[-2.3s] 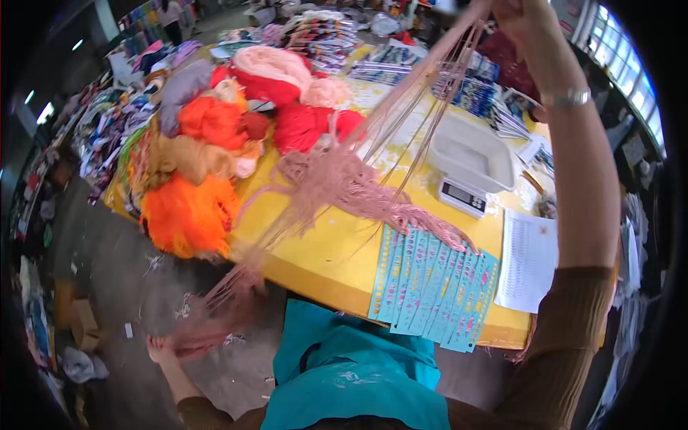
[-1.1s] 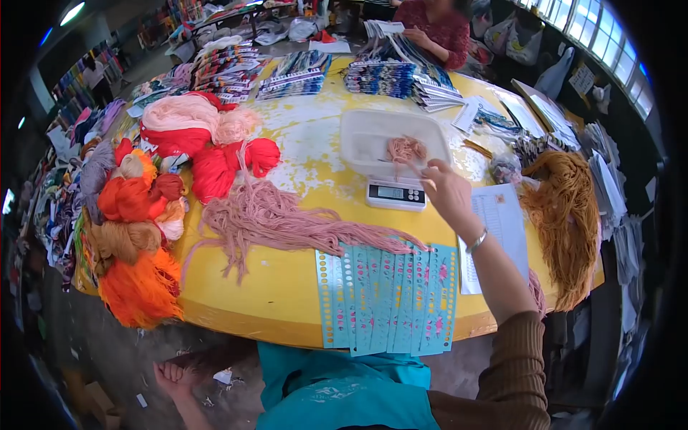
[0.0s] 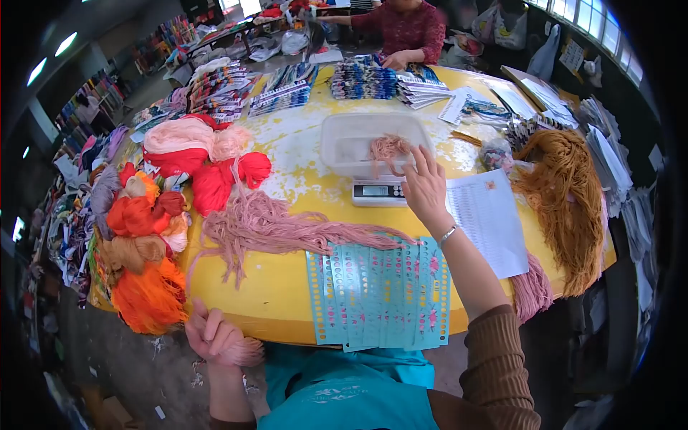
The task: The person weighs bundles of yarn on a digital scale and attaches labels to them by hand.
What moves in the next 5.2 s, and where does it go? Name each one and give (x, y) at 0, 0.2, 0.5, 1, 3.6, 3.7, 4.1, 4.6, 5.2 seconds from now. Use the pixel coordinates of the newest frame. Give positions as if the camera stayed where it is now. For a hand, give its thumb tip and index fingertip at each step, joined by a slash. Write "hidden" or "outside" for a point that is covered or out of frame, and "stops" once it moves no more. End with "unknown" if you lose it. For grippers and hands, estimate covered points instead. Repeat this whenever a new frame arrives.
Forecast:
thick dusty-pink yarn hank: (234, 347) (242, 346) (261, 311) (265, 298) hidden (188, 414) (211, 379) (210, 354) (197, 335)
thin bundle of pink yarn strands: (389, 149) (386, 148) (365, 179) (346, 213) hidden (380, 57) (377, 146) (386, 148) (386, 148)
left hand: (187, 322)/(198, 313) (192, 313)/(204, 330) (287, 283)/(299, 293) (320, 261)/(333, 256) unknown
right hand: (409, 181)/(409, 171) (400, 177)/(400, 172) (343, 214)/(339, 218) (338, 259)/(328, 264) unknown

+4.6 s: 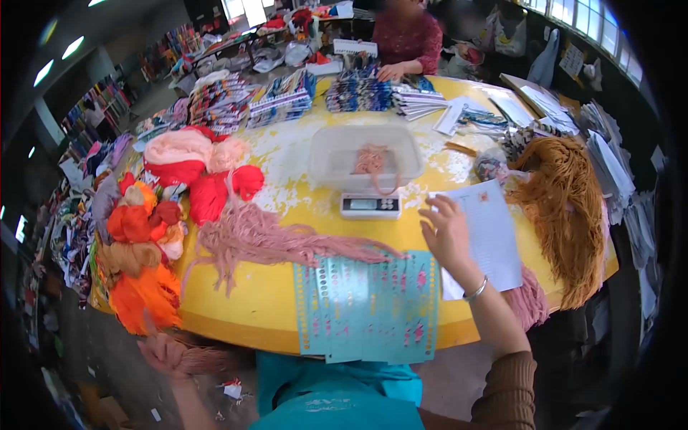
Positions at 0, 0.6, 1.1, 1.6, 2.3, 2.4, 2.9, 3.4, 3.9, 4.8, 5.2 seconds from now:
thick dusty-pink yarn hank: (197, 357) (184, 337) (194, 298) (239, 294) (243, 301) (244, 300) (247, 302) (250, 301) (250, 301) (139, 333) (207, 311)
thin bundle of pink yarn strands: (373, 162) (373, 162) (365, 158) (310, 216) (315, 230) (317, 230) (318, 230) (322, 228) (323, 228) (514, 331) (389, 305)
left hand: (142, 339)/(149, 313) (119, 308)/(121, 277) (145, 256)/(154, 230) (288, 275)/(300, 275) (286, 279)/(294, 279) (285, 277)/(297, 275) (295, 282)/(310, 282) (294, 278)/(302, 272) (291, 277)/(300, 273) (84, 312)/(82, 303) (270, 264)/(279, 251)
right hand: (426, 225)/(424, 213) (410, 201)/(409, 187) (389, 179)/(391, 178) (280, 275)/(274, 283) (308, 282)/(295, 285) (308, 280)/(296, 284) (309, 282)/(298, 294) (316, 277)/(305, 281) (323, 271)/(317, 273) (606, 158)/(600, 160) (341, 258)/(336, 258)

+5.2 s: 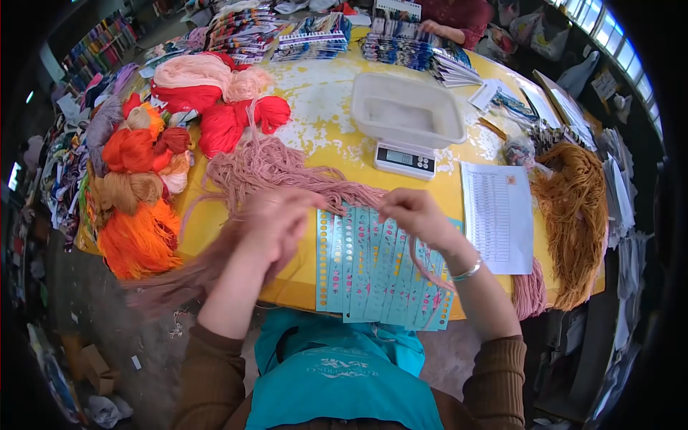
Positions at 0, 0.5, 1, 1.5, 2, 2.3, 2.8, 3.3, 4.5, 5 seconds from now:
thick dusty-pink yarn hank: (220, 258) (294, 229) (290, 230) (292, 230) (295, 229) (299, 227) (290, 222) (298, 225) (271, 261) (283, 231)
thin bundle of pink yarn strands: (425, 269) (437, 263) (456, 279) (456, 278) (458, 278) (459, 279) (417, 266) (416, 271) (323, 210) (327, 208)
teal punched label card: (358, 267) (358, 267) (360, 268) (369, 265) (370, 265) (373, 266) (371, 268) (373, 268) (364, 270) (366, 269)
left hand: (306, 207)/(315, 193) (364, 219)/(360, 223) (346, 207)/(351, 213) (354, 213)/(357, 214) (358, 209)/(359, 217) (358, 211)/(359, 223) (343, 212)/(342, 218) (355, 206)/(357, 222) (303, 211)/(303, 200) (327, 213)/(322, 214)
right hand: (386, 210)/(380, 210) (363, 218)/(364, 213) (370, 209)/(371, 209) (369, 211)/(372, 209) (369, 213)/(371, 210) (368, 213)/(369, 211) (366, 216)/(367, 213) (358, 208)/(369, 208) (360, 222)/(362, 210) (365, 211)/(367, 209)

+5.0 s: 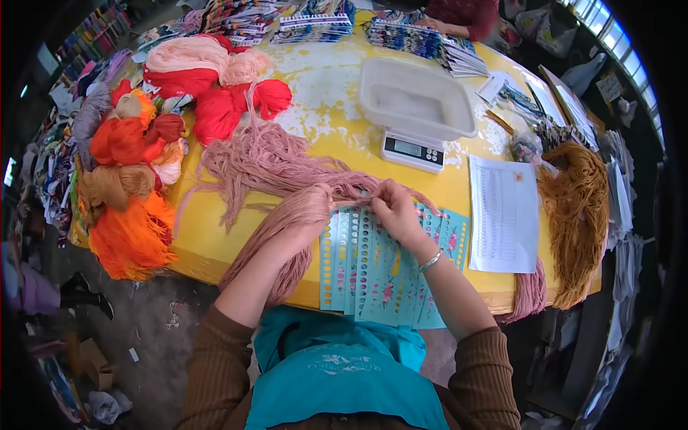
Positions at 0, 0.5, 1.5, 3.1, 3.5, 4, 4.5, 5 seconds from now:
thick dusty-pink yarn hank: (285, 226) (221, 206) (236, 242) (214, 257) (183, 302) (184, 335) (190, 338) (196, 342)
thin bundle of pink yarn strands: (333, 202) (295, 183) (273, 187) hidden hidden hidden hidden hidden
thin bundle of pink yarn strands: hidden hidden hidden (258, 262) (219, 265) (295, 58) (369, 83) (417, 107)
left hand: (333, 207)/(327, 208) (243, 128)/(244, 132) (279, 224)/(315, 197) (243, 252)/(260, 216) (150, 292)/(165, 282) (129, 348)/(130, 347) unknown
right hand: (372, 205)/(375, 203) (361, 214)/(369, 203) (285, 236)/(286, 231) (271, 248)/(274, 244) (221, 253)/(226, 266) unknown

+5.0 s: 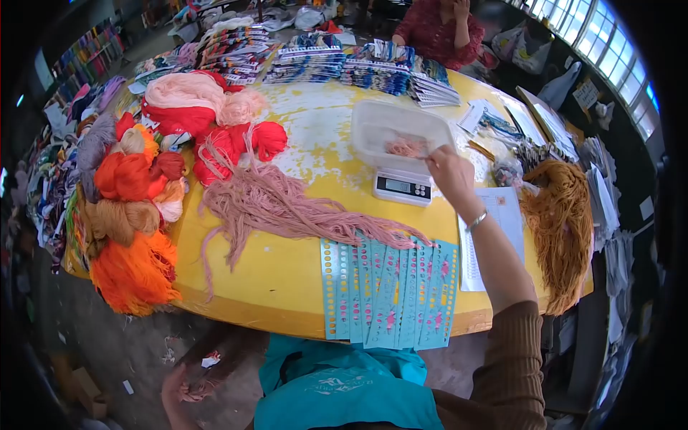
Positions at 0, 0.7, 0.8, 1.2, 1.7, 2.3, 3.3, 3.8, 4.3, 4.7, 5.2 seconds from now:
thick dusty-pink yarn hank: (199, 376) (223, 354) (236, 351) (244, 334) (261, 288) (320, 278) (315, 263) stops
thin bundle of pink yarn strands: (406, 148) (415, 151) (415, 151) (418, 150) (539, 227) (483, 262) (473, 260) stops
left hand: (177, 363)/(183, 372) (172, 339)/(189, 304) (175, 329)/(187, 294) (178, 306)/(184, 289) (245, 212)/(249, 212) (385, 262)/(384, 255) (373, 249)/(373, 247) (379, 258)/(375, 244) (375, 249)/(379, 247) (379, 246)/(380, 254) (372, 245)/(375, 248)
right hand: (429, 161)/(432, 163) (447, 190)/(449, 177) (441, 190)/(444, 174) (440, 174)/(441, 169) (628, 205)/(624, 210) (391, 264)/(387, 267) (387, 239)/(387, 239) stops

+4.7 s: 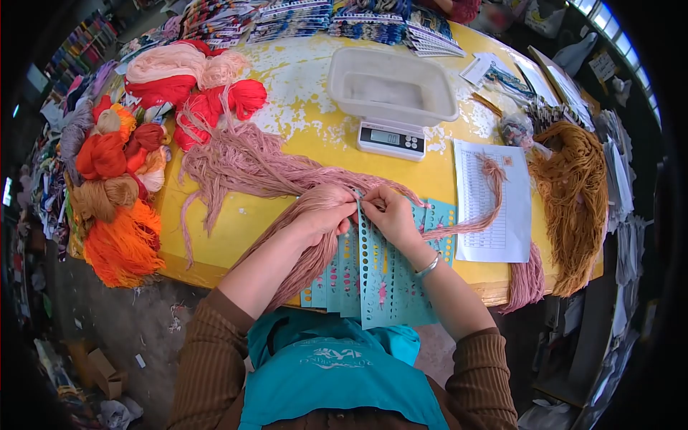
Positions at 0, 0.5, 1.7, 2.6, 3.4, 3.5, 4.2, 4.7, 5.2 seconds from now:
thick dusty-pink yarn hank: (296, 220) (295, 221) (293, 222) (242, 252) (229, 239) (217, 237) (199, 224) (217, 248) (213, 262)
thin bundle of pink yarn strands: (469, 227) (471, 227) (454, 228) (301, 211) (285, 194) (282, 193) (270, 179) (243, 197) (243, 197)
teal punched label card: (375, 263) (372, 263) (370, 265) (371, 268) (370, 267) (370, 267) (363, 266) (358, 280) (358, 280)
left hand: (358, 205)/(361, 213) (352, 203)/(356, 207) (356, 205)/(357, 223) (219, 177)/(217, 194) (224, 162)/(222, 181) (215, 155)/(206, 176) (185, 156)/(224, 150) (243, 236)/(284, 211) (246, 257)/(267, 223)
right hand: (365, 205)/(368, 201) (368, 201)/(367, 200) (354, 202)/(364, 200) (354, 212)/(364, 201) (367, 213)/(369, 208) (362, 215)/(363, 207) (349, 212)/(347, 200) (278, 240)/(278, 237) (272, 257)/(277, 250)

